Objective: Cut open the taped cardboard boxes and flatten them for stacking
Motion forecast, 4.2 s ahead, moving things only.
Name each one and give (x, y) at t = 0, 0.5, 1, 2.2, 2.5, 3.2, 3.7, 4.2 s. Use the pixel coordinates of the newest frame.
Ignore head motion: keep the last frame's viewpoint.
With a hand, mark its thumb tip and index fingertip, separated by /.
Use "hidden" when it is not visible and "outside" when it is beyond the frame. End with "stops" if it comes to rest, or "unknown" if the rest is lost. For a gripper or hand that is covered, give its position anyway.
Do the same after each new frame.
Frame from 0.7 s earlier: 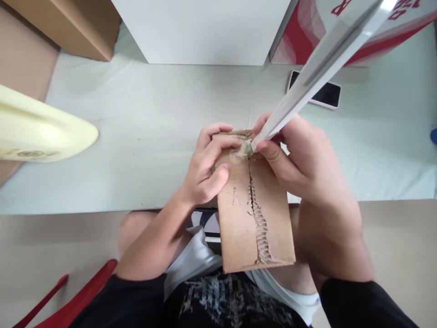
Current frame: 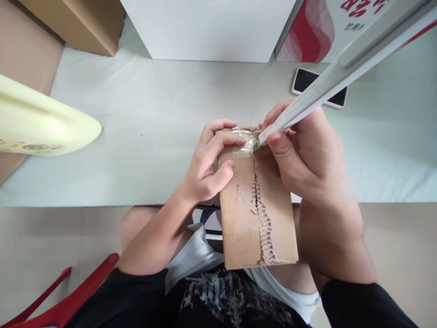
small cardboard box with torn seam: (258, 200) (256, 200) (256, 200) (257, 201) (257, 201) (256, 201) (257, 202) (269, 202)
white utility knife: (348, 68) (325, 71) (321, 70) (318, 77) (319, 71) (318, 81) (318, 109) (372, 99)
right hand: (265, 133)/(264, 131) (260, 135)/(256, 127) (257, 134)/(255, 128) (273, 125)/(268, 105) (264, 128)/(266, 112) (268, 127)/(272, 114) (279, 134)/(279, 114) (387, 90)/(366, 84)

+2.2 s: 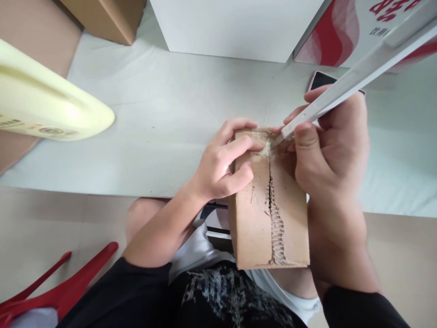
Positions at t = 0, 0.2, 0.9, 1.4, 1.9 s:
small cardboard box with torn seam: (270, 200) (271, 201) (270, 200) (272, 202) (284, 203)
white utility knife: (358, 77) (359, 72) (357, 82) (360, 109) (414, 104)
right hand: (299, 124)/(297, 103) (288, 127)/(293, 111) (292, 126)/(299, 113) (308, 133)/(315, 112) (434, 95)/(409, 88)

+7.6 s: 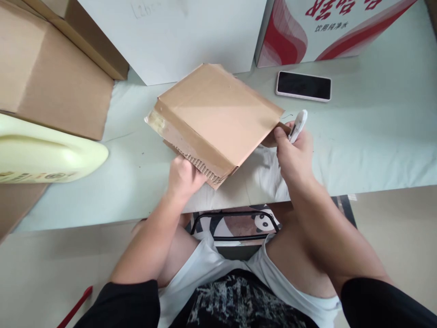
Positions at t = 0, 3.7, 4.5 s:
small cardboard box with torn seam: (215, 123) (234, 197) (233, 197)
white utility knife: (298, 127) (274, 136) (275, 138)
left hand: (208, 166)/(203, 163) (181, 149)/(176, 153) (190, 154)/(182, 156)
right hand: (274, 127)/(281, 135) (250, 161)/(259, 131) (251, 170)/(260, 137)

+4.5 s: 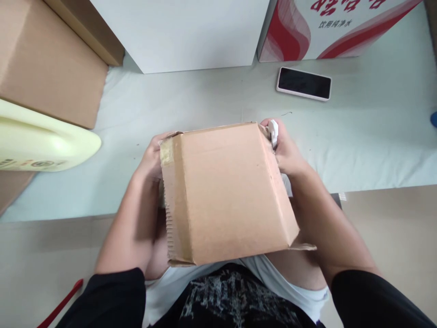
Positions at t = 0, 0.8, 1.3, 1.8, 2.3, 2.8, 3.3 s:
small cardboard box with torn seam: (229, 191) (222, 173) (222, 169) (222, 170) (208, 128) (203, 92) (213, 79)
white utility knife: (274, 133) (294, 122) (284, 132) (266, 129) hidden hidden hidden
left hand: (188, 145)/(179, 148) (181, 138)/(175, 143) (184, 137)/(185, 130) (192, 144)/(184, 131) (152, 125)/(145, 120) (153, 120)/(138, 113) (122, 109)/(140, 108)
right hand: (249, 165)/(259, 133) (261, 144)/(266, 123) (270, 122)/(271, 131) (257, 136)/(262, 134) (279, 122)/(274, 125) (262, 131)/(263, 123) (273, 138)/(268, 136)

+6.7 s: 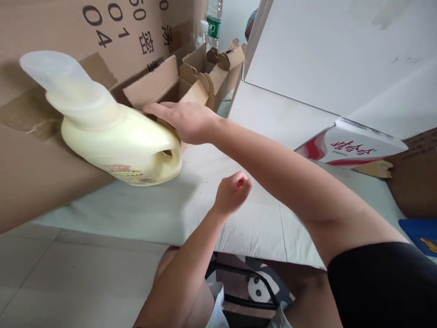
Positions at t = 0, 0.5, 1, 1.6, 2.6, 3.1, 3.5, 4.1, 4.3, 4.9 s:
white utility knife: (295, 206) (295, 206) (295, 206) (295, 206) (295, 206) (295, 206) (295, 206) (295, 206) (295, 206) (372, 193)
small cardboard box with clear tape: (167, 96) (229, 139) (261, 216) (245, 207) (243, 190) (261, 188) (254, 191) (250, 189) (250, 189) (269, 221)
left hand: (252, 181)/(239, 190) (268, 202)/(255, 216) unknown
right hand: (171, 120)/(170, 129) (271, 150)/(267, 160) (350, 236)/(348, 247) (312, 247)/(333, 218) (311, 224)/(314, 194) (323, 242)/(319, 232) (308, 239)/(303, 230) (327, 215)/(319, 209) (302, 209)/(302, 203) (352, 205)/(349, 205)

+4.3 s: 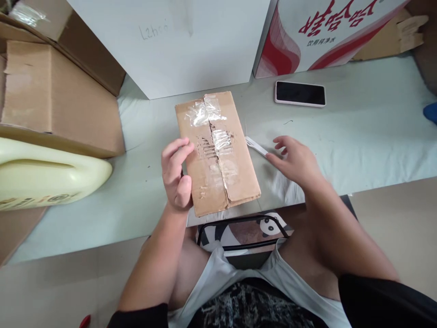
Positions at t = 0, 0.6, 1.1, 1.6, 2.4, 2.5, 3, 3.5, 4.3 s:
white utility knife: (262, 150) (336, 98) (349, 178) (307, 195) (312, 197) (312, 197) (325, 202) (324, 194) (339, 202)
small cardboard box with clear tape: (218, 152) (247, 179) (263, 197) stops
left hand: (185, 179)/(196, 149) (221, 194)/(231, 168) (236, 200)/(246, 172) stops
right hand: (269, 155)/(271, 146) (307, 130)/(310, 130) (290, 156)/(295, 161) (276, 170)/(275, 178) (277, 175)/(277, 182) (278, 176)/(276, 184) (283, 180)/(285, 187) (281, 176)/(285, 182) (284, 185)/(292, 194)

